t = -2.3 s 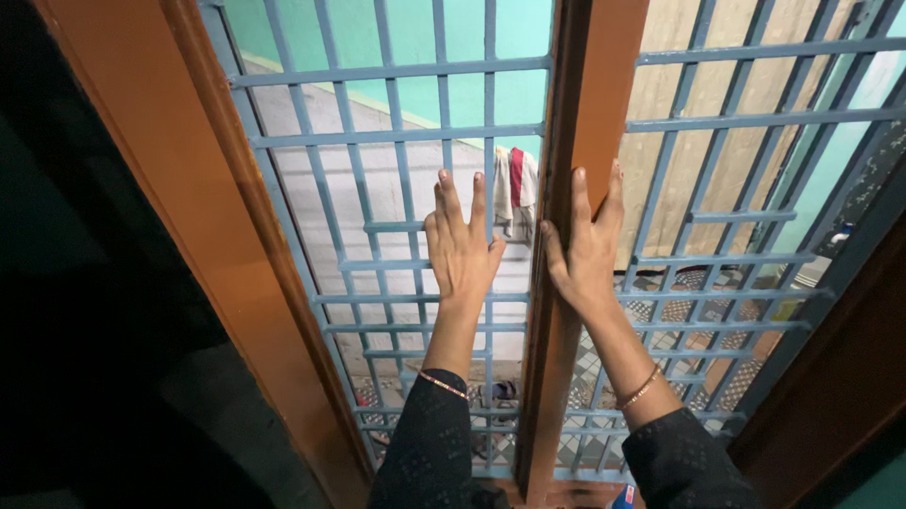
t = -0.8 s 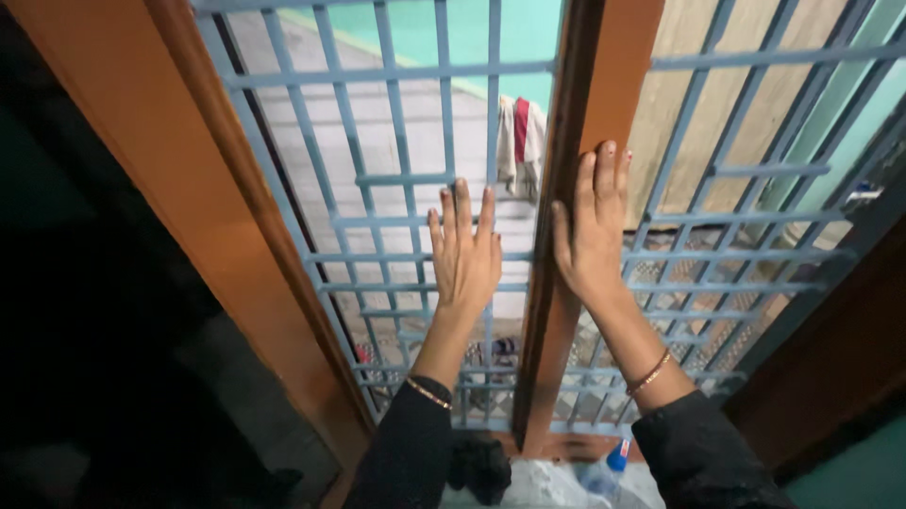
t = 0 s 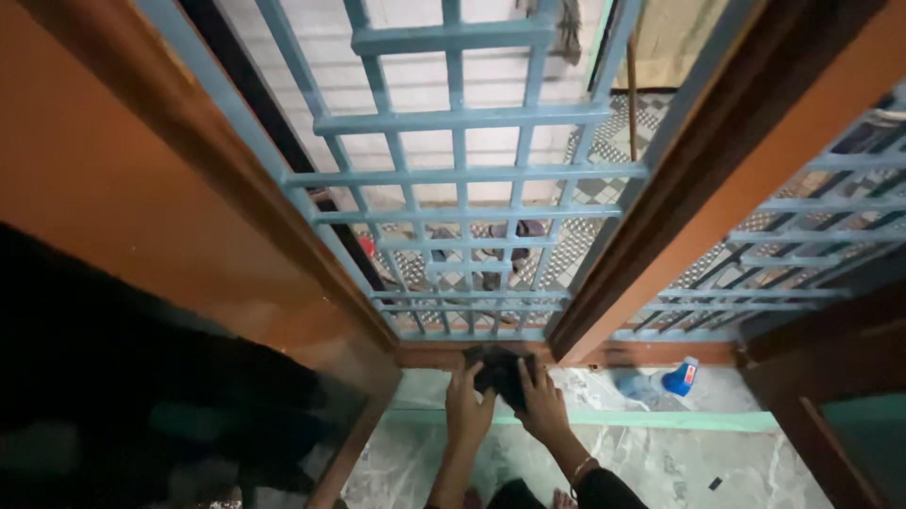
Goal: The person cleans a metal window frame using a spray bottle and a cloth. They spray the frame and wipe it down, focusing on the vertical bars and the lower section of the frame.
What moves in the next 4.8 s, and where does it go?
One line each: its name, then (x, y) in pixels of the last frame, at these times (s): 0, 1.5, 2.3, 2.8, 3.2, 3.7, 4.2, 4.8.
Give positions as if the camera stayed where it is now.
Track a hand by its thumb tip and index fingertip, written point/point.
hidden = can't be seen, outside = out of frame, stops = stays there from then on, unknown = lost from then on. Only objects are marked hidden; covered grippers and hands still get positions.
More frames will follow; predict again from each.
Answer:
black cloth: (498, 373) (752, 443) (758, 355) (776, 351) (778, 354) (778, 356) (766, 351) (768, 355)
blue spray bottle: (657, 383) (647, 390) (666, 407) (660, 402) (649, 399) (652, 402) (645, 394) (635, 396)
left hand: (492, 389)/(478, 363) (675, 395)/(666, 366) (750, 404)/(711, 373) (771, 410)/(715, 375) (769, 404)/(728, 367) (774, 410)/(732, 381) (771, 400)/(738, 353) (764, 394)/(709, 367)
right hand: (518, 407)/(520, 357) (775, 437)/(758, 417) (769, 349)/(747, 327) (783, 343)/(760, 314) (787, 347)/(763, 315) (784, 348)/(764, 324) (773, 344)/(752, 319) (777, 348)/(752, 316)

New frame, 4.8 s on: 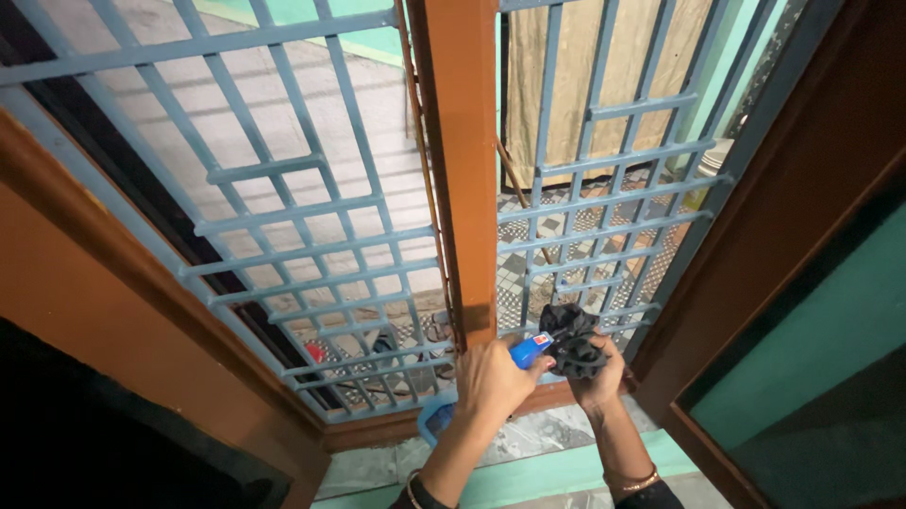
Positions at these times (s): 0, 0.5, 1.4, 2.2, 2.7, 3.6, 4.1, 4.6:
black cloth: (572, 341) (578, 338) (584, 325) (580, 330) (578, 328) (580, 309) (584, 305) (578, 343)
left hand: (556, 363)/(525, 354) (557, 367)/(530, 349) (563, 361)/(533, 347) (567, 343)/(540, 333) (558, 332)/(529, 323) (575, 358)/(545, 354) (586, 362)/(548, 354) (502, 371)/(496, 362)
right hand: (595, 339)/(577, 319) (600, 337)/(582, 320) (610, 326)/(589, 316) (602, 325)/(582, 310) (600, 326)/(583, 311) (607, 313)/(588, 305) (612, 309)/(592, 302) (602, 340)/(582, 331)

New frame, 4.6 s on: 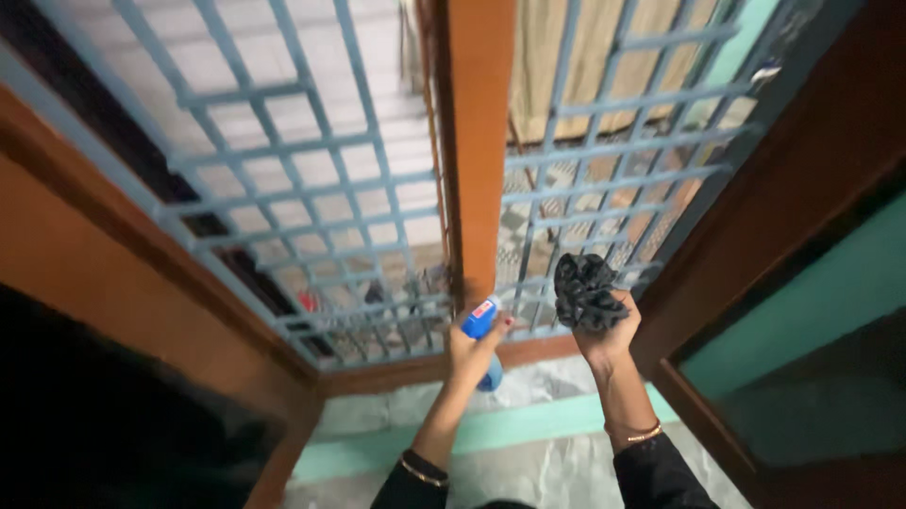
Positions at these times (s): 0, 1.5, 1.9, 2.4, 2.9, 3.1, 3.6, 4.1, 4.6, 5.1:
black cloth: (586, 293) (532, 110) outside outside outside outside outside outside outside outside
left hand: (507, 318)/(501, 310) (411, 159)/(390, 124) outside outside outside outside outside outside outside outside
right hand: (611, 290)/(591, 280) (545, 118)/(560, 75) outside outside outside outside outside outside outside outside

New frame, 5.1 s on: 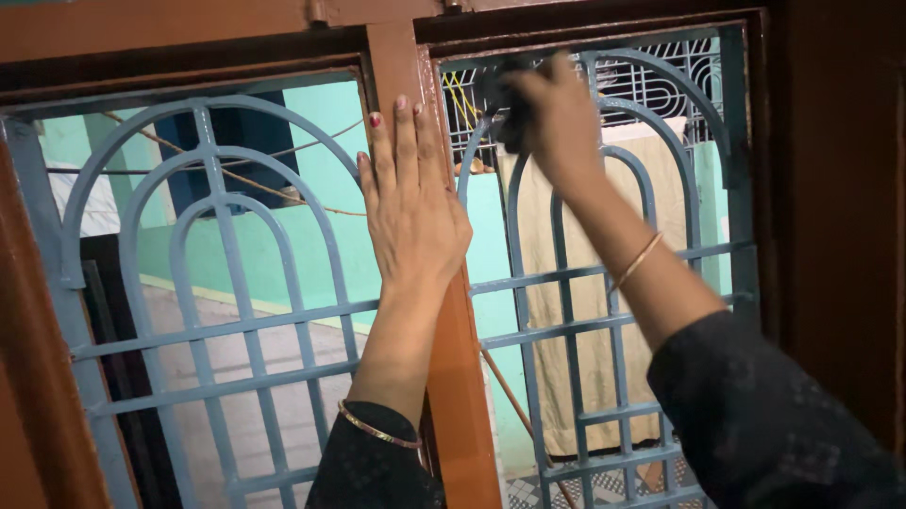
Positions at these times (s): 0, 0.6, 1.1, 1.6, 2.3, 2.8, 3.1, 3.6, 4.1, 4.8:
black cloth: (510, 99) (475, 128) (507, 89) (512, 78) (519, 78) (553, 71) (619, 73) (649, 82) (682, 97) (684, 103)
right hand: (517, 121)/(511, 80) (505, 147)/(472, 117) (524, 112)/(499, 83) (521, 95)/(498, 79) (532, 93)/(511, 70) (559, 76)/(548, 60) (621, 85)/(616, 57) (635, 97)/(645, 65) (665, 122)/(686, 105) (677, 125)/(685, 114)

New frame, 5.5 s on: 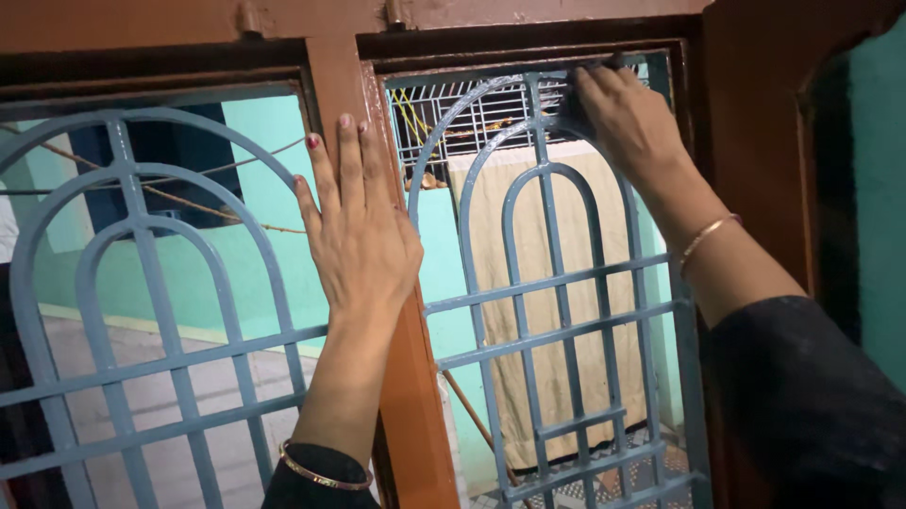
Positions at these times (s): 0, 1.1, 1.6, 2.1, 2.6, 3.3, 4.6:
black cloth: (582, 99) (594, 103) (581, 100) (600, 137) (605, 163) (574, 129) (578, 130)
right hand: (604, 107)/(591, 71) (608, 116)/(621, 94) (597, 141)/(600, 116) (608, 159)/(591, 138) (619, 175)/(594, 157) (603, 137)/(585, 129) (595, 143)/(578, 125)

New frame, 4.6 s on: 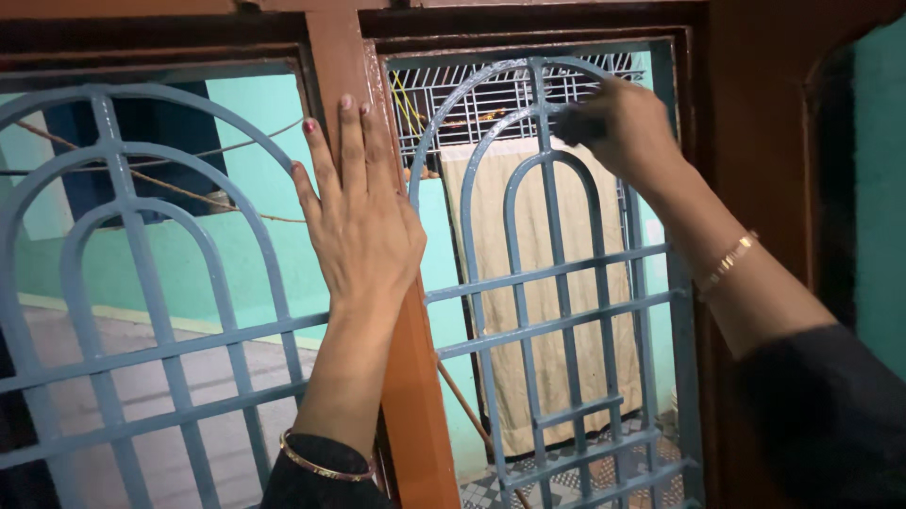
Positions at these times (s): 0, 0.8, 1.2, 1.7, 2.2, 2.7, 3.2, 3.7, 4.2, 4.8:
black cloth: (578, 124) (621, 215) (597, 143) (566, 161) (574, 160) (579, 172) (585, 187) (584, 196) (546, 210) (547, 180)
right hand: (594, 138)/(577, 120) (642, 224)/(635, 204) (610, 162)/(596, 136) (568, 185)/(572, 158) (580, 176)/(584, 148) (578, 184)/(569, 168) (584, 197)/(575, 180) (592, 217)/(582, 195) (549, 222)/(538, 204) (546, 186)/(542, 171)

